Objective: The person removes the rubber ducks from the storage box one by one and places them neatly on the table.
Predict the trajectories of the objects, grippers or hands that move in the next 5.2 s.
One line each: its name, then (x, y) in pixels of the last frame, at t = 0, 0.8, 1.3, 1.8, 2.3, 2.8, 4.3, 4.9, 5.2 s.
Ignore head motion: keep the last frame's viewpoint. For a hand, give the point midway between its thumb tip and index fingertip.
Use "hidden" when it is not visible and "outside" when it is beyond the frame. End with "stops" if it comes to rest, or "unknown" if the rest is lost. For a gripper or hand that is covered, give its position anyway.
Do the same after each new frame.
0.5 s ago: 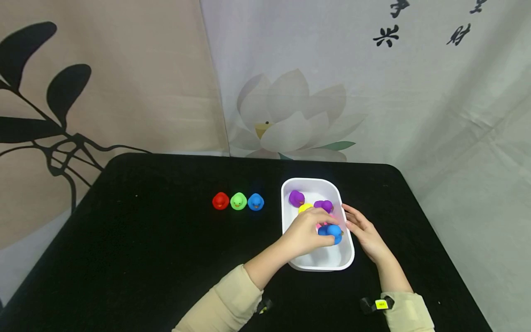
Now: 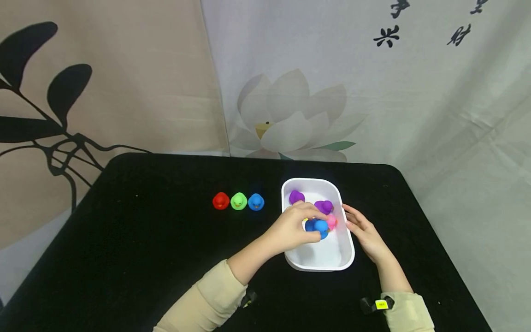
blue rubber duck: (318, 229) (287, 225) (272, 225) (256, 219) (240, 214) (226, 207) (202, 198) stops
left hand: (320, 227) (287, 223) (270, 223) (255, 218) (239, 211) (225, 205) (201, 196) stops

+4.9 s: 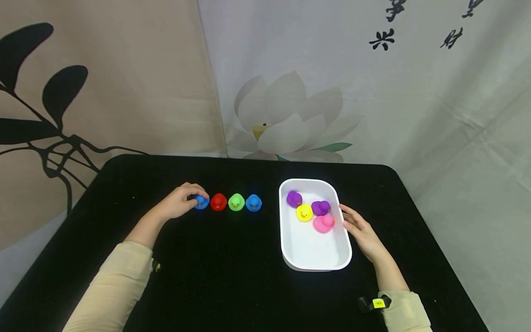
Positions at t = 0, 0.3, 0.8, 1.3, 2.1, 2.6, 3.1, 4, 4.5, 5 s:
left hand: (199, 199) (199, 200) (198, 200) (198, 198) (210, 189) (240, 193) (268, 201) (297, 210) (302, 210) (301, 211)

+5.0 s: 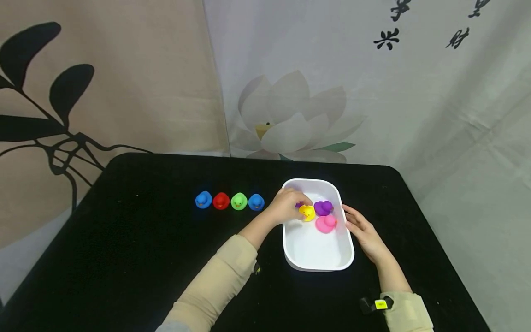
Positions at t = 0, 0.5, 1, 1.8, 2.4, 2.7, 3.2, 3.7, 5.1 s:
yellow rubber duck: (308, 213) (308, 214) (308, 215) (308, 210) (303, 206) (296, 205) (280, 203) (264, 196) (209, 181)
left hand: (304, 211) (304, 212) (305, 212) (306, 208) (301, 204) (292, 204) (277, 203) (261, 195) (205, 178)

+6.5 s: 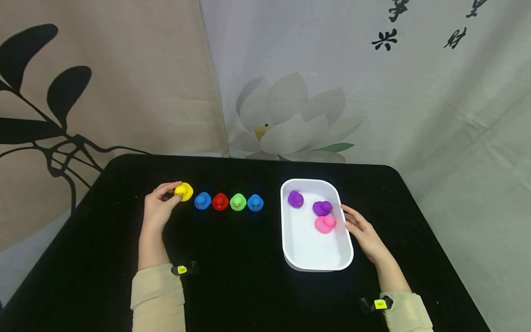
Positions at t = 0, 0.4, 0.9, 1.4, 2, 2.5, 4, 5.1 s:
left hand: (176, 187) (176, 190) (176, 194) (176, 195) (174, 185) (193, 171) (310, 209) (326, 214)

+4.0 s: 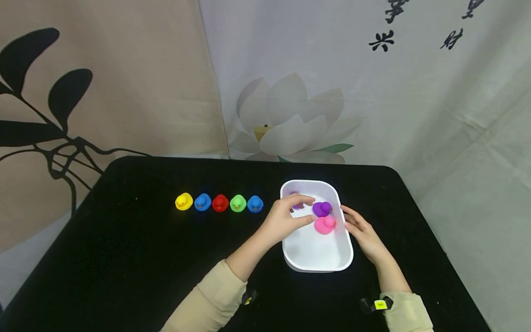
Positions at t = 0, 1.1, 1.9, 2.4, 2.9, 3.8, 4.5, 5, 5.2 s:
pink rubber duck: (325, 225) (325, 225) (327, 225) (326, 225) (325, 217) (311, 215) (291, 213) (271, 210) (262, 210)
left hand: (309, 209) (326, 215) (327, 221) (328, 221) (325, 214) (314, 214) (291, 211) (270, 208) (261, 207)

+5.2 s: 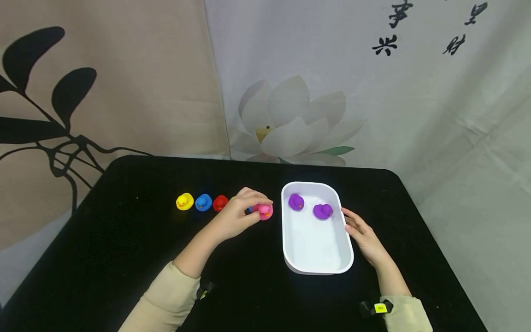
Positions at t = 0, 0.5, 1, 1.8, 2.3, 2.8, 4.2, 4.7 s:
pink rubber duck: (263, 211) (240, 207) (221, 206) (197, 199) (182, 196) (171, 194) (166, 200) (166, 201)
left hand: (262, 208) (238, 205) (221, 204) (195, 197) (180, 194) (169, 192) (163, 198) (164, 199)

